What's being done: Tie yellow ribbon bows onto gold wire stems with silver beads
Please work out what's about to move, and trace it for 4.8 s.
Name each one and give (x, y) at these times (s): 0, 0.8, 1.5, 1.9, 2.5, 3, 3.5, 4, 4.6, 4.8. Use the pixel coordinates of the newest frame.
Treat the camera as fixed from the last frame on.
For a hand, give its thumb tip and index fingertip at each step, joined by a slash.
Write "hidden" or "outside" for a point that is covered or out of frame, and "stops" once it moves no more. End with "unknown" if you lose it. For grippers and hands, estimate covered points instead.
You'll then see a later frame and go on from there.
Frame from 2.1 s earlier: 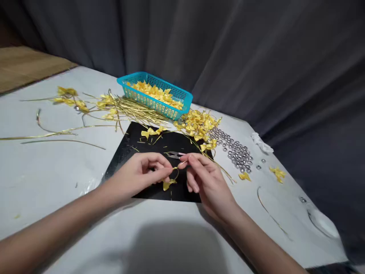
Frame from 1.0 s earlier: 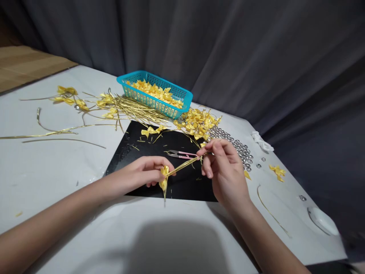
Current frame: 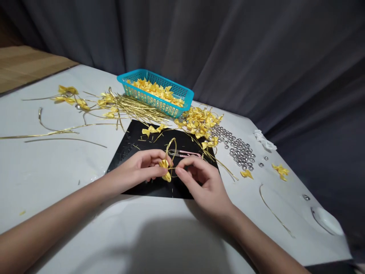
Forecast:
yellow ribbon bow with gold wire and silver bead: (165, 170) (154, 167) (156, 164) (146, 175) (148, 179) (146, 181) (157, 177) (163, 170) (169, 166) (172, 164)
left hand: (172, 169)/(170, 168) (164, 165)/(161, 167) (156, 157)/(154, 165) (168, 153)/(149, 169) (176, 167)/(165, 175) (171, 169)/(162, 178) (160, 171)/(174, 164) (164, 174)/(176, 162) (173, 175)/(178, 157) (171, 165)/(174, 158)
right hand: (176, 168)/(177, 173) (194, 158)/(201, 172) (180, 174)/(178, 156) (185, 164)/(186, 162) (193, 163)/(185, 162) (188, 165)/(182, 164) (192, 158)/(191, 155) (186, 162)/(185, 155) (176, 168)/(174, 172) (180, 165)/(179, 172)

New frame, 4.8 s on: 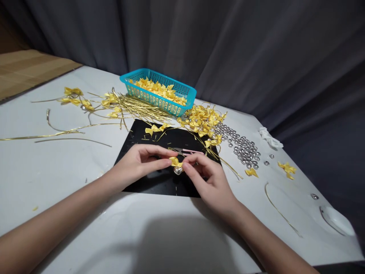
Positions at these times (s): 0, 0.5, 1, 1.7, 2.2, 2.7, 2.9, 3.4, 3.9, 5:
yellow ribbon bow with gold wire and silver bead: (176, 163) (177, 162) (176, 168) (174, 176) (174, 176) (170, 174) (170, 177) (172, 173) (171, 178) (169, 174)
left hand: (175, 164)/(178, 156) (175, 166)/(177, 156) (175, 168)/(173, 159) (170, 167)/(170, 176) (179, 175)/(174, 161) (175, 171)/(176, 166) (178, 170)/(177, 170) (179, 167)/(173, 175) (180, 170)/(171, 179) (177, 164)/(172, 173)
right hand: (184, 164)/(182, 171) (175, 167)/(175, 163) (175, 175)/(175, 166) (175, 169)/(173, 167) (177, 165)/(179, 167) (188, 153)/(184, 157) (183, 157)/(180, 163) (186, 157)/(183, 161) (185, 160)/(185, 161) (177, 171)/(175, 170)

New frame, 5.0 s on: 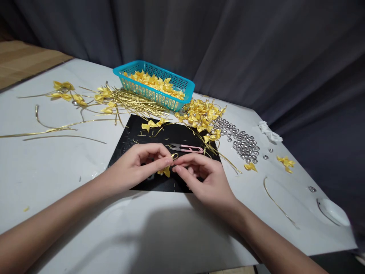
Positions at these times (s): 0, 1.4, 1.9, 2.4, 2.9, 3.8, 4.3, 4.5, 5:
yellow ribbon bow with gold wire and silver bead: (165, 170) (174, 171) (171, 169) (174, 168) (174, 166) (166, 173) (167, 177) (167, 174) (146, 166)
left hand: (174, 160)/(169, 170) (176, 168)/(167, 179) (173, 162)/(167, 170) (175, 167)/(168, 176) (173, 168)/(167, 176) (167, 160)/(158, 169) (169, 158)/(164, 168) (166, 155)/(160, 165) (157, 137)/(155, 151)
right hand: (174, 167)/(172, 166) (178, 169)/(174, 174) (180, 166)/(174, 169) (179, 169)/(172, 172) (181, 167)/(177, 173) (185, 165)/(180, 169) (177, 171)/(175, 173) (179, 169)/(177, 171) (184, 155)/(182, 156)

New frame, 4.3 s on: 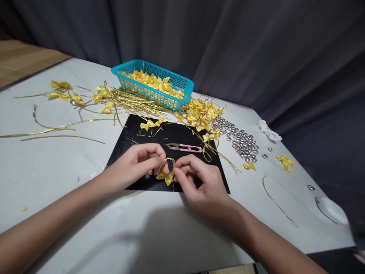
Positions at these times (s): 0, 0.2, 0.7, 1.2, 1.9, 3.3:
yellow ribbon bow with gold wire and silver bead: (166, 177) (166, 174) (146, 165) (133, 152) (140, 149) (119, 116)
left hand: (168, 158)/(163, 168) (165, 155)/(159, 165) (155, 137)/(154, 151) unknown
right hand: (176, 171)/(174, 173) (178, 169)/(176, 171) (183, 154)/(181, 156) (206, 134)/(203, 135) (156, 158)/(154, 154) (139, 87)/(144, 101)

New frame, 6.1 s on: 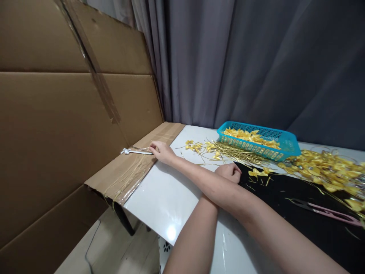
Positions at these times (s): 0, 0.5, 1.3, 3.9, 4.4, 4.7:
gold wire stem: (143, 148) (155, 141) (283, 183) hidden hidden hidden
right hand: (147, 150)/(147, 145) (165, 132)/(164, 136) (309, 185)/(304, 192) unknown

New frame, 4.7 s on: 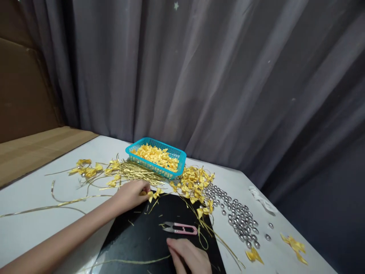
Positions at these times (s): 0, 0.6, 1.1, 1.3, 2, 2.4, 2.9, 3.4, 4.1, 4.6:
yellow ribbon bow: (147, 193) (174, 226) (177, 224) (181, 219) (170, 228) (169, 228) (173, 229) (176, 233) (177, 223) (178, 224)
gold wire stem: hidden (155, 253) (155, 253) (155, 253) (155, 253) (155, 253) (155, 253) (155, 253) (164, 247) (159, 253)
left hand: (154, 195)/(149, 196) (180, 220)/(175, 228) (176, 227)/(174, 219) (178, 226)/(172, 219) (178, 219)/(177, 218) (177, 222)/(180, 221) (179, 233)/(178, 224) (181, 233)/(179, 228) (181, 222)/(177, 225) (181, 225)/(176, 229)

